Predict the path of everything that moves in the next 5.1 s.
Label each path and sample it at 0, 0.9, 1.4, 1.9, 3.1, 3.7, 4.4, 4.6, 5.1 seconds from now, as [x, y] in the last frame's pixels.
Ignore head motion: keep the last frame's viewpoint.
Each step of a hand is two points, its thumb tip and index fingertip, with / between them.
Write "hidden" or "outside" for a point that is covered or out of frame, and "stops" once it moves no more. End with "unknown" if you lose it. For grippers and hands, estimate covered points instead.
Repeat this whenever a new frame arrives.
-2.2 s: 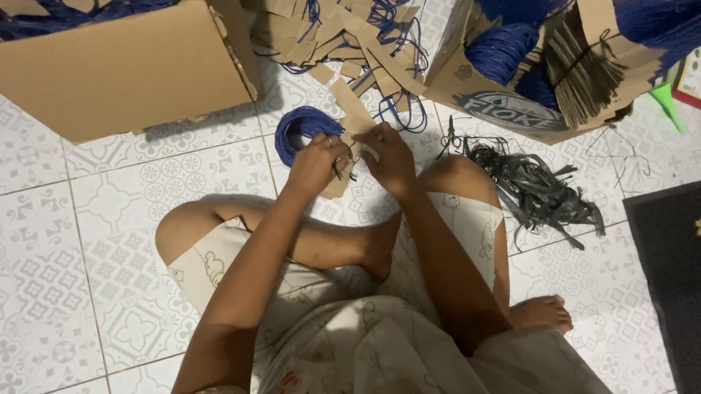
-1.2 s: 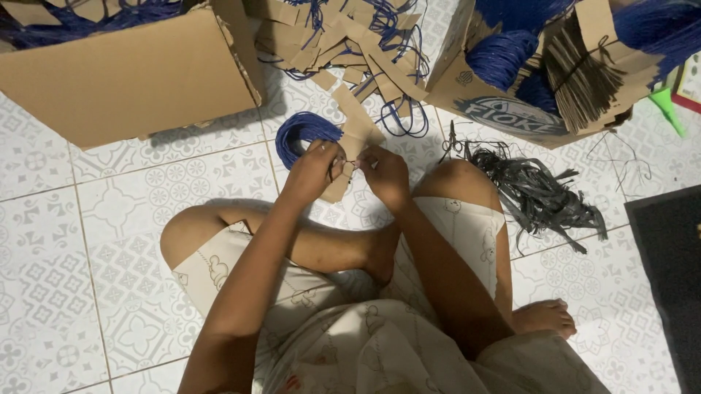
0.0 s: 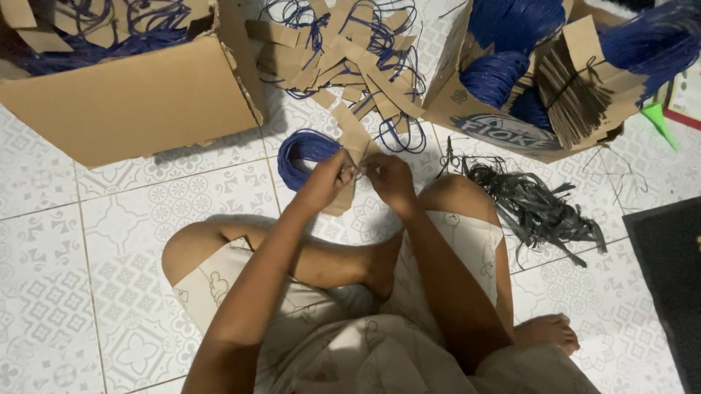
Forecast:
right hand: [366, 167]/[362, 162] [357, 165]/[357, 160] [355, 176]/[353, 161] [357, 173]/[354, 169] [358, 178]/[355, 169] [355, 176]/[353, 173] stops

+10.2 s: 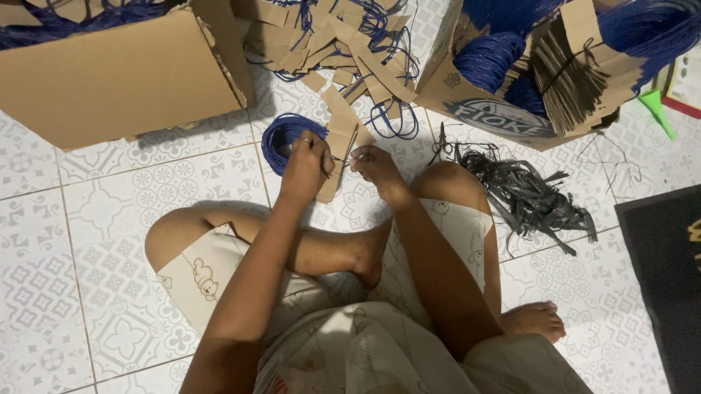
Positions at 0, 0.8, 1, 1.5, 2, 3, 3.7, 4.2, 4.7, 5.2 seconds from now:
tied bundle of blue cord handles with cardboard strips: [309, 150] [307, 151] [309, 152] [316, 159] [319, 163] [326, 171] [321, 165] [325, 158] [330, 181] [336, 188]
left hand: [327, 163]/[324, 154] [338, 165]/[334, 162] [337, 165]/[334, 162] [323, 157]/[327, 151] [334, 176]/[288, 178] [300, 170]/[277, 165] [314, 177]/[285, 172] [319, 200]/[284, 151] [324, 228]/[295, 152] [335, 226]/[307, 160]
right hand: [351, 166]/[351, 154] [351, 159]/[356, 150] [353, 154]/[361, 150] [374, 143]/[374, 143] [337, 147]/[351, 124] [374, 135]/[359, 146] [350, 155]/[353, 156] [350, 186]/[365, 125] [347, 231]/[347, 141] [356, 230]/[353, 149]

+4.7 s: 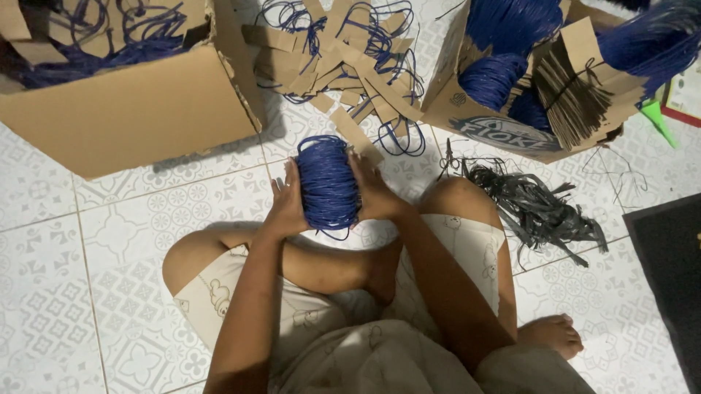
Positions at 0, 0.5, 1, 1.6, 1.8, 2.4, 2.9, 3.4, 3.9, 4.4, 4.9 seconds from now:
tied bundle of blue cord handles with cardboard strips: [328, 186] [334, 192] [331, 184] [318, 183] [318, 183] [319, 179] [322, 175] [330, 183] [339, 186] [416, 138] [548, 31]
left hand: [323, 231]/[294, 159] [334, 229]/[305, 167] [330, 221]/[301, 152] [288, 163]/[282, 175] [282, 169]/[273, 177] [315, 191]/[283, 188] [315, 178]/[288, 187] [321, 187]/[294, 187] [316, 196]/[305, 191] [393, 146]/[369, 125] [529, 7]/[487, 7]
right hand: [346, 233]/[343, 147] [354, 232]/[348, 154] [339, 227]/[344, 154] [367, 150]/[369, 160] [364, 149]/[370, 154] [344, 164]/[353, 167] [343, 160]/[362, 167] [360, 164]/[367, 173] [374, 169]/[374, 183] [472, 158]/[451, 155] [610, 63]/[560, 60]

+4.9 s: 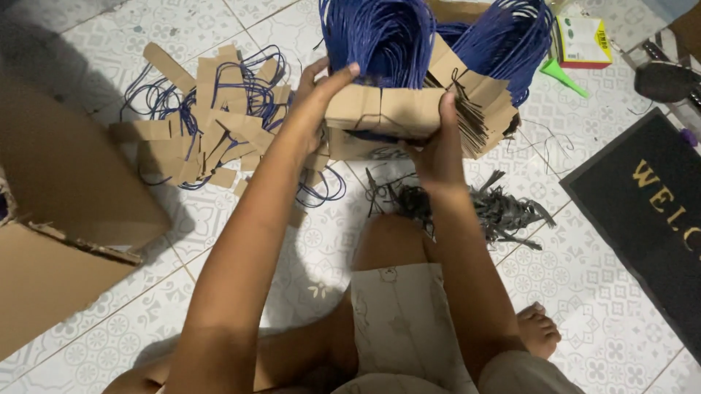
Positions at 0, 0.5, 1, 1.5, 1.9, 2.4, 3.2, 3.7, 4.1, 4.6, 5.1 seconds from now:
tied bundle of blue cord handles with cardboard strips: [389, 77] [398, 74] [396, 70] [400, 71] [403, 70] [409, 74] [409, 71] [409, 69] [349, 96] stops
tied bundle of blue cord handles with cardboard strips: [484, 72] [484, 72] [484, 72] [484, 72] [507, 68] [519, 73] [507, 80] [501, 79] [437, 117] stops
single blue cord handle with cardboard strip: [266, 200] [266, 200] [266, 200] [266, 200] [266, 200] [266, 200] [266, 200] [266, 200] [266, 200] [257, 206] [238, 249]
left hand: [354, 68]/[330, 60] [367, 75]/[348, 64] [378, 80]/[337, 36] [444, 102]/[444, 57] [454, 129]/[444, 55] [445, 126]/[450, 53] [449, 131]/[450, 56] [437, 139]/[443, 74] [295, 260]/[290, 232] [201, 295]/[193, 279] [208, 286]/[201, 269]
right hand: [453, 97]/[419, 90] [454, 94]/[432, 90] [438, 88]/[420, 85] [456, 124]/[478, 113] [455, 106]/[471, 46] [475, 113]/[498, 50] [492, 112]/[532, 44] [499, 111]/[524, 102] [323, 235]/[340, 204] [261, 256]/[255, 234] [262, 255]/[242, 246]

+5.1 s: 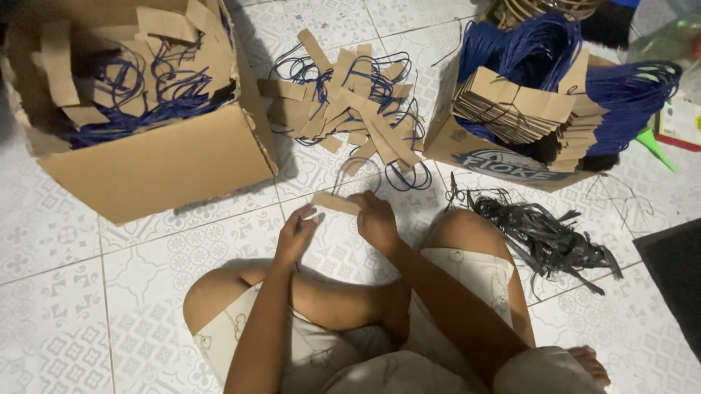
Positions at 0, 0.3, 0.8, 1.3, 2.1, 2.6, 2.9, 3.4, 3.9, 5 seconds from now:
single blue cord handle with cardboard strip: [337, 204] [334, 220] [331, 220] [328, 217] [332, 200] [327, 213] [331, 212] [337, 229] [336, 234] [332, 236]
left hand: [320, 217]/[312, 205] [322, 221]/[316, 207] [322, 221]/[318, 217] [313, 215]/[309, 203] [320, 202]/[301, 187] [311, 224]/[295, 206] [312, 225]/[301, 206] [344, 254]/[338, 230] [365, 257]/[350, 232] [365, 263]/[349, 233]
right hand: [362, 211]/[349, 198] [363, 221]/[340, 213] [348, 214]/[354, 201] [351, 204]/[348, 200] [353, 196]/[354, 175] [344, 217]/[344, 193] [345, 217]/[344, 197] [344, 256]/[341, 229] [341, 223]/[333, 214] [386, 174]/[389, 174]

